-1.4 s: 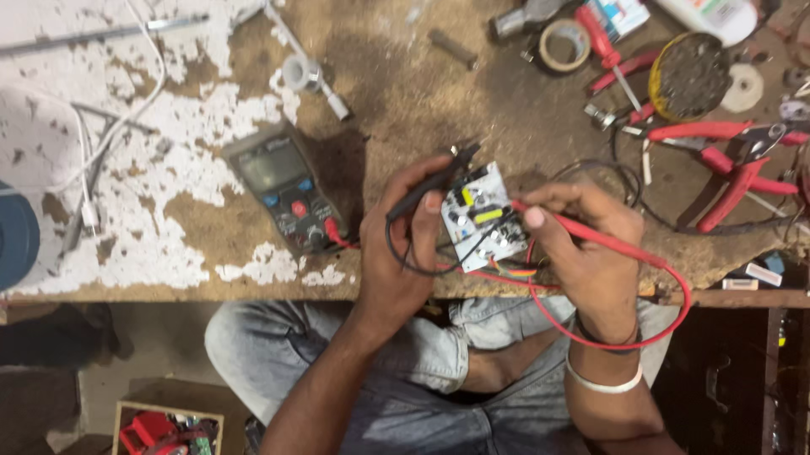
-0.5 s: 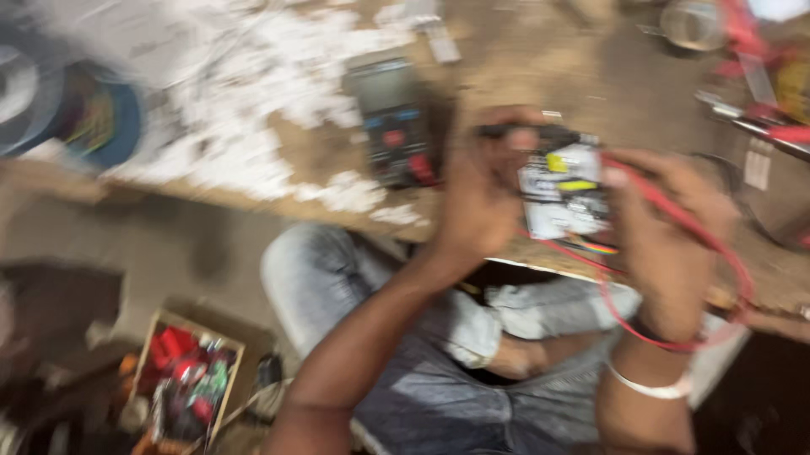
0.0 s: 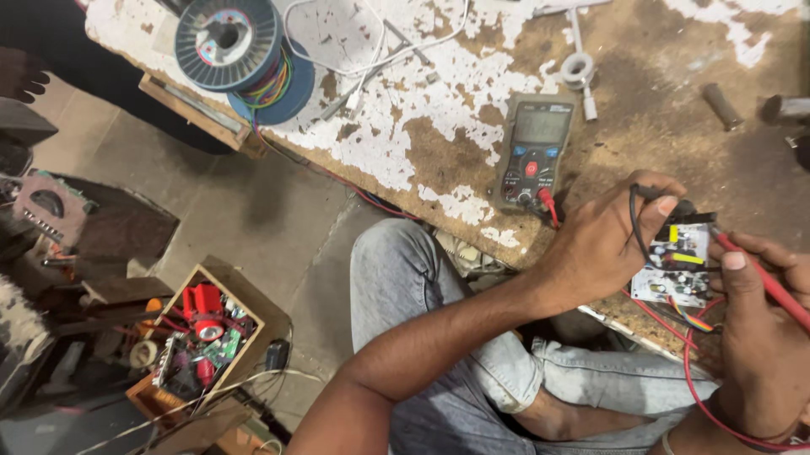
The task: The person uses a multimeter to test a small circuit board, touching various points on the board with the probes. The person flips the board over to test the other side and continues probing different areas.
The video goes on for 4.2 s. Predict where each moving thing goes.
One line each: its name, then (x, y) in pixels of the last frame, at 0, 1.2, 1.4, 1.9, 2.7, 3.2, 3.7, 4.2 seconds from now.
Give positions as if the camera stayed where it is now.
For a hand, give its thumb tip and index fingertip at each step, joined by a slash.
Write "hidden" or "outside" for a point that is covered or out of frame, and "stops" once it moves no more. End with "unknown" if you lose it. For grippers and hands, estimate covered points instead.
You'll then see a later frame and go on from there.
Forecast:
small circuit board: (677, 262) (635, 262) (630, 266) (658, 282) (659, 271) (644, 290) (649, 286) (642, 296)
black multimeter probe: (663, 198) (611, 190) (600, 178) (632, 205) (651, 210) (656, 247) (626, 243) (654, 253)
red multimeter probe: (762, 278) (728, 288) (697, 299) (710, 317) (691, 280) (757, 314) (724, 314) (738, 325)
left hand: (668, 204)/(668, 197) (608, 187)/(608, 181) (595, 178)/(602, 173) (641, 205)/(638, 217) (647, 214)/(666, 211) (668, 280)/(682, 249) (675, 269)/(649, 269) (682, 303)/(684, 279)
right hand: (732, 251)/(743, 237) (705, 260)/(722, 234) (674, 280)/(690, 241) (652, 280)/(701, 237) (637, 280)/(694, 241) (706, 285)/(730, 300) (693, 281)/(701, 276) (708, 291)/(705, 282)

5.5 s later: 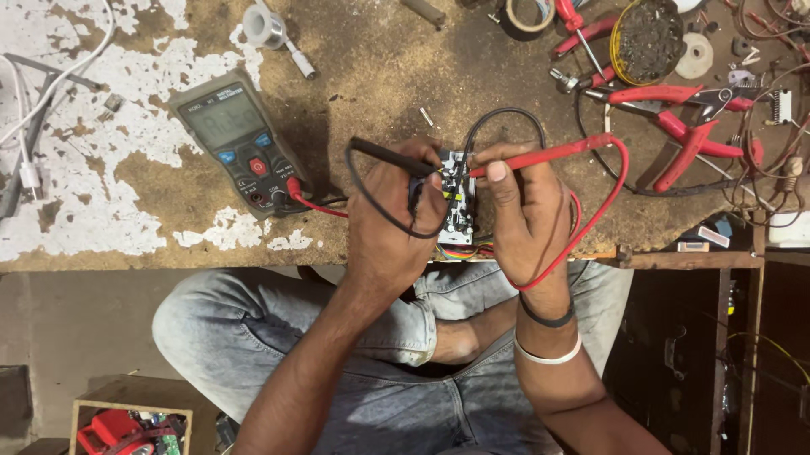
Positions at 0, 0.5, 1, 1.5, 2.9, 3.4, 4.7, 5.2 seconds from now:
small circuit board: (456, 198) (453, 196) (455, 196) (452, 198) (464, 187) (466, 189) (464, 193) (458, 180)
black multimeter probe: (396, 158) (404, 159) (420, 156) (420, 131) (428, 121) (429, 121) (428, 123) (425, 111)
red multimeter probe: (532, 158) (535, 153) (535, 153) (533, 153) (525, 134) (524, 135) (530, 137) (525, 129)
left hand: (440, 173)/(430, 155) (438, 174)/(430, 151) (443, 172)/(430, 149) (441, 162)/(433, 150) (445, 150)/(441, 134) (447, 150)/(445, 132) (444, 152)/(441, 140) (435, 155)/(428, 136)
right hand: (494, 161)/(484, 156) (491, 156)/(483, 155) (487, 158)/(483, 156) (485, 155)/(482, 153) (492, 143)/(486, 134) (492, 144)/(485, 135) (490, 140)/(485, 132) (490, 135)/(484, 126)

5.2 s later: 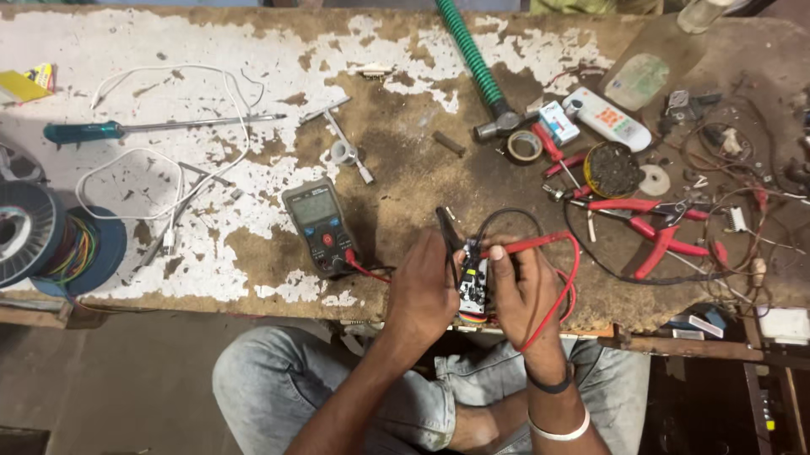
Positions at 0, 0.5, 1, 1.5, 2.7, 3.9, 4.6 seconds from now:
small circuit board: (472, 281) (470, 279) (471, 275) (456, 277) (467, 273) (473, 282) (473, 282)
black multimeter probe: (448, 230) (447, 230) (443, 228) (430, 217) (439, 208) (475, 254) (485, 258)
red multimeter probe: (523, 245) (523, 244) (523, 243) (521, 254) (489, 244) (563, 236) (544, 255)
left hand: (455, 262)/(449, 247) (453, 261)/(453, 239) (458, 249)/(452, 238) (444, 214)/(442, 195) (450, 212)/(448, 200) (504, 252)/(500, 224) (484, 251)/(485, 225)
right hand: (496, 248)/(492, 242) (494, 246)/(490, 244) (493, 245)/(489, 244) (490, 249)/(486, 242) (464, 223)/(466, 202) (523, 235)/(548, 227) (515, 249)/(532, 239)

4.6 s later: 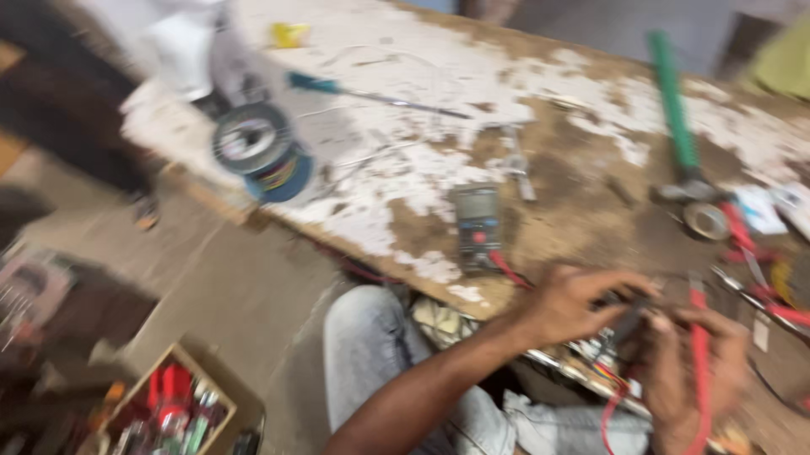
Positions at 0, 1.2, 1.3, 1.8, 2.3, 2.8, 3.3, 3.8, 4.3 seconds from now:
black multimeter probe: (629, 322) (577, 295) (577, 293) (567, 254) (599, 267) (610, 284) (610, 282) (609, 284) (613, 289)
red multimeter probe: (699, 348) (674, 361) (667, 358) (720, 355) (711, 361) (675, 362) stops
left hand: (630, 314)/(644, 289) (616, 289)/(617, 268) (616, 289)/(616, 267) (610, 282)/(599, 276) (625, 306)/(610, 290) (627, 316)/(613, 303) (626, 314)/(613, 302) (627, 312)/(615, 301) (629, 318)/(616, 307)
right hand: (662, 327)/(687, 325) (638, 331)/(656, 325) (634, 331)/(650, 323) (745, 364)/(703, 318) (664, 346)/(658, 334) (629, 347)/(630, 340) stops

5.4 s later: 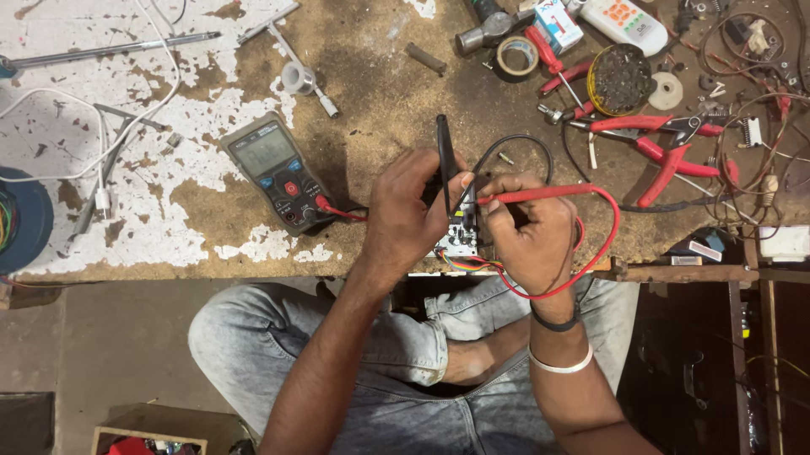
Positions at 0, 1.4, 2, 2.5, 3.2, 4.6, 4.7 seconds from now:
small circuit board: (461, 222) (450, 223) (448, 222) (447, 222) (447, 210) (441, 224) (443, 224)
black multimeter probe: (445, 149) (441, 147) (440, 146) (439, 146) (407, 143) (413, 154) (412, 155)
red multimeter probe: (535, 193) (522, 217) (520, 214) (521, 236) (551, 202) (468, 229) (477, 226)
left hand: (471, 177)/(458, 171) (464, 176)/(450, 167) (462, 176)/(450, 169) (461, 175)/(447, 166) (440, 157)/(429, 153) (437, 160)/(432, 143) (437, 159)/(435, 144)
right hand: (496, 202)/(491, 192) (477, 225)/(474, 220) (477, 224)/(473, 219) (475, 247)/(473, 243) (512, 192)/(498, 179) (444, 243)/(450, 215) (449, 237)/(457, 214)

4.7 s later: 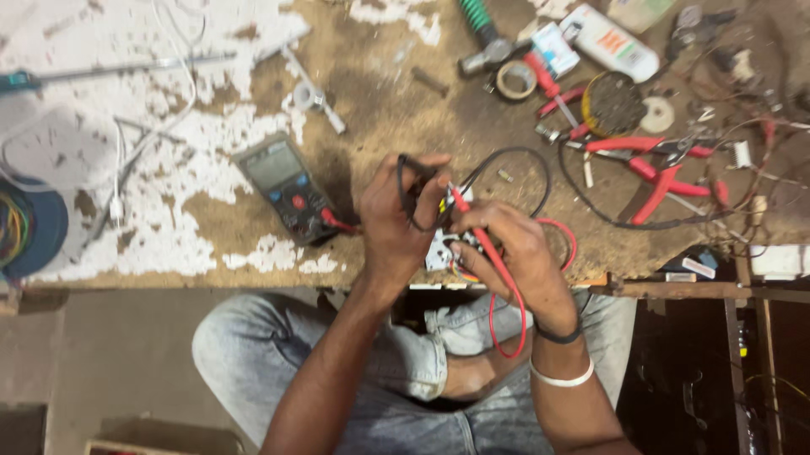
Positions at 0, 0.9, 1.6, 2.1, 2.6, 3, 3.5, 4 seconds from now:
small circuit board: (448, 235) (461, 238) (462, 230) (457, 226) (507, 236) (499, 205) (502, 182) (483, 189)
black multimeter probe: (419, 168) (379, 169) (354, 164) (350, 160) (360, 150) (397, 201) (422, 196) (401, 191)
red multimeter probe: (481, 238) (523, 226) (540, 215) (529, 219) (579, 216) (574, 210) (557, 229) (537, 231)
left hand: (443, 172)/(441, 158) (429, 173)/(427, 157) (406, 167)/(403, 155) (400, 163)/(399, 149) (400, 161)/(403, 154) (419, 164)/(413, 135) (458, 189)/(454, 159) (435, 181)/(429, 161)
right hand: (453, 249)/(462, 226) (488, 230)/(505, 223) (527, 221)/(505, 199) (489, 245)/(508, 207) (550, 232)/(563, 206) (534, 216)/(556, 195) (497, 223)/(539, 193) (491, 214)/(517, 198)

